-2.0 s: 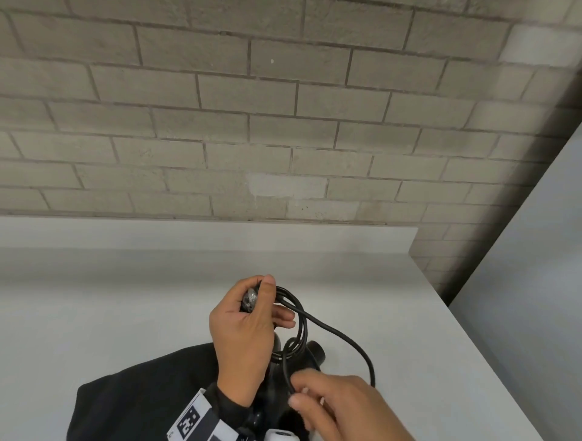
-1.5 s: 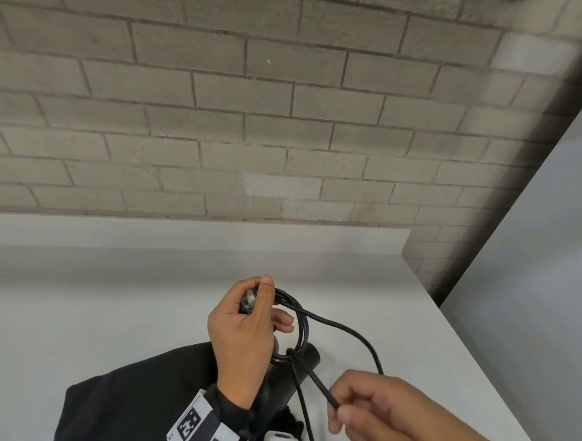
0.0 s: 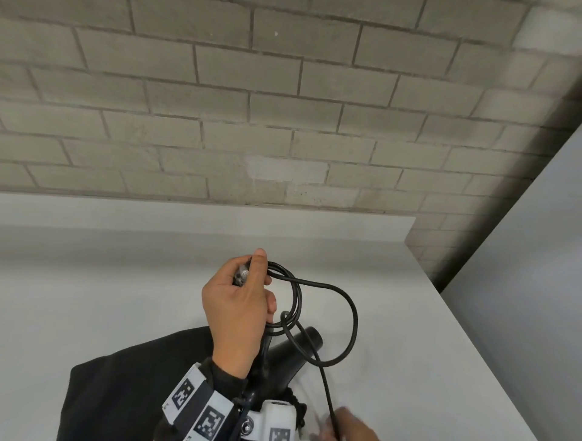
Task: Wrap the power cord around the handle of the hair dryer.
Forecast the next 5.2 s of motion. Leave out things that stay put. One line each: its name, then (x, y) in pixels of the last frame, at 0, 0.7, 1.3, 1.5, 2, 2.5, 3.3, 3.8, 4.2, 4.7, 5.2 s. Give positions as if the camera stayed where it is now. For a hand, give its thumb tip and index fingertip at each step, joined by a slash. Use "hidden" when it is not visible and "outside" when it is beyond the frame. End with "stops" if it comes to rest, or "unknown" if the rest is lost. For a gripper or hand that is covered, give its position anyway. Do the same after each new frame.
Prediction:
black hair dryer: hidden hidden (284, 372) (282, 369) (275, 362) (285, 368) (279, 364) (278, 367) (276, 358) (280, 360) (284, 360)
black power cord: hidden hidden (302, 305) (298, 303) (293, 301) (302, 309) (292, 305) (293, 304) (284, 292) (293, 296) (309, 304)

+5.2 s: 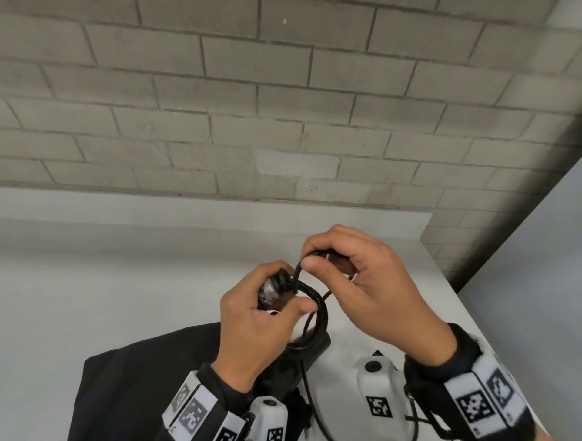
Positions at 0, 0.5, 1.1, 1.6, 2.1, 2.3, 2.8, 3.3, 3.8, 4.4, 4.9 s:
black hair dryer: (286, 366) (286, 371) (295, 371) (294, 373) (294, 371) (294, 369) (294, 365) (291, 361) (284, 368) (276, 350) (269, 364)
black power cord: (314, 307) (313, 315) (312, 309) (299, 301) (311, 309) (308, 307) (316, 305) (308, 302) (308, 304) (292, 295) (298, 303)
left hand: (316, 298)/(296, 274) (297, 285)/(292, 282) (289, 268)/(297, 275) (286, 268)/(285, 255) (283, 267)/(294, 272) (288, 267)/(290, 268) (290, 270)/(292, 274) (276, 263)/(281, 267) (282, 259)/(282, 266) (262, 252)/(263, 258) (275, 259)/(273, 266)
right hand: (306, 260)/(302, 262) (305, 272)/(300, 277) (295, 314)/(300, 303) (295, 299)/(294, 314) (313, 297)/(324, 313) (316, 309)/(319, 309) (341, 282)/(328, 291) (331, 327)/(323, 306) (298, 348)/(301, 316) (434, 303)/(426, 309) (268, 345)/(280, 341)

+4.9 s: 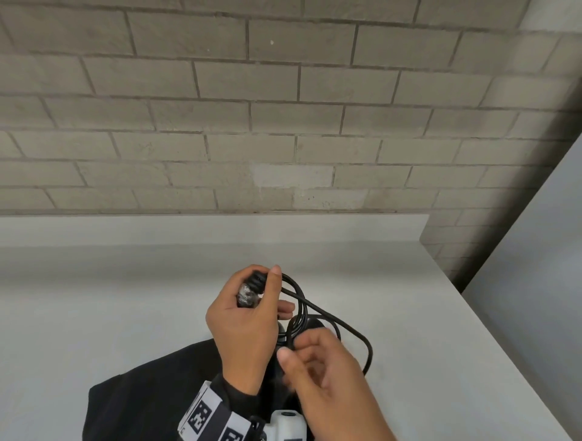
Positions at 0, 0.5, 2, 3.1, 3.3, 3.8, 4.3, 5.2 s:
black hair dryer: (276, 375) (274, 361) (288, 370) (285, 386) (284, 381) (288, 384) (292, 383) (299, 380)
black power cord: (301, 312) (275, 296) (305, 313) (311, 329) (306, 321) (307, 315) (301, 309) (320, 318)
left hand: (276, 269)/(275, 277) (240, 258)/(242, 264) (280, 274)/(278, 278) (300, 306)/(295, 302) (281, 295)/(287, 298) (286, 285)/(297, 292) (282, 277)/(294, 309) (290, 280)/(296, 277)
right hand: (274, 355)/(286, 351) (360, 408)/(354, 426) (375, 354)/(384, 333) (297, 276)/(295, 278) (311, 293)/(295, 304) (302, 328)/(300, 319) (299, 318)/(295, 312) (336, 300)/(328, 321)

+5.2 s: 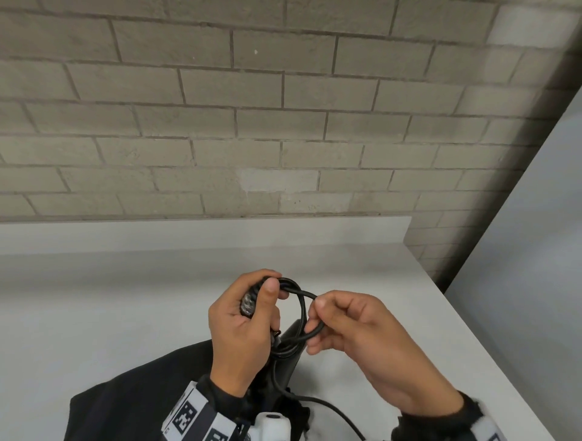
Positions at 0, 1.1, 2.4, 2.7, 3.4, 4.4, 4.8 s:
black hair dryer: (280, 375) (275, 370) (264, 359) (269, 360) (267, 361) (269, 366) (271, 377)
black power cord: (301, 315) (298, 308) (267, 294) (287, 301) (277, 299) (287, 305) (294, 320)
left hand: (270, 278)/(278, 276) (254, 268)/(265, 274) (227, 255)/(235, 261) (255, 264)/(258, 268) (242, 263)/(246, 265) (261, 271)/(262, 270) (302, 309)/(288, 287)
right hand: (317, 298)/(308, 318) (392, 360)/(364, 338) unknown

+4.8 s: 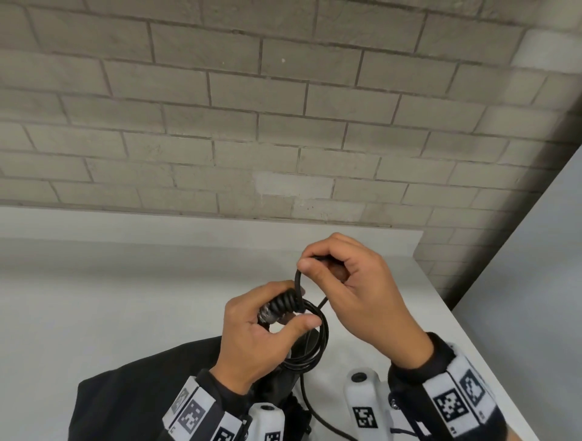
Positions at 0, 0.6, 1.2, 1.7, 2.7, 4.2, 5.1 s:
black hair dryer: (284, 377) (280, 370) (282, 370) (283, 362) (287, 367) (283, 360) (289, 367)
black power cord: (309, 323) (296, 308) (294, 301) (304, 306) (313, 308) (301, 305) (313, 308)
left hand: (318, 312)/(304, 291) (281, 279)/(283, 280) (283, 273)/(288, 285) (282, 275)/(286, 269) (282, 277)/(282, 270) (272, 269)/(270, 265) (290, 282)/(290, 273)
right hand: (299, 262)/(298, 267) (295, 311)/(290, 302) (289, 313)/(297, 298) (315, 285)/(322, 309) (327, 356)/(324, 349) (377, 356)/(383, 382) (334, 301)/(330, 300)

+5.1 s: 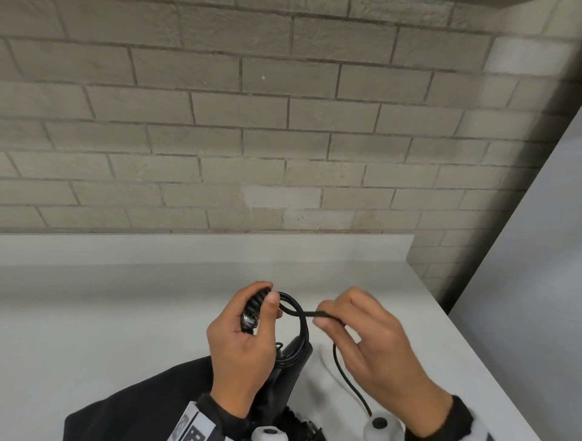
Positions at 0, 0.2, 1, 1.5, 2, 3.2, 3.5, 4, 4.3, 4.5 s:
black hair dryer: (277, 386) (280, 391) (275, 396) (270, 390) (274, 392) (279, 391) (279, 375) (287, 376) (287, 378) (287, 371)
black power cord: (300, 323) (308, 329) (296, 325) (296, 316) (289, 311) (304, 323) (290, 315) (304, 318) (304, 317) (303, 313)
left hand: (275, 298)/(276, 288) (296, 315)/(291, 299) (285, 307)/(282, 301) (283, 294)/(284, 284) (282, 288)/(283, 280) (281, 295)/(276, 285) (262, 282)/(258, 275) (284, 291)/(277, 282) (283, 285)/(275, 279) (279, 283)/(272, 278)
right hand: (320, 315)/(316, 314) (315, 286)/(312, 287) (290, 343)/(288, 318) (290, 339)/(288, 323) (290, 326)/(286, 331) (321, 361)/(320, 356) (408, 353)/(379, 363) (307, 388)/(310, 372) (319, 359)/(306, 356) (384, 366)/(362, 379)

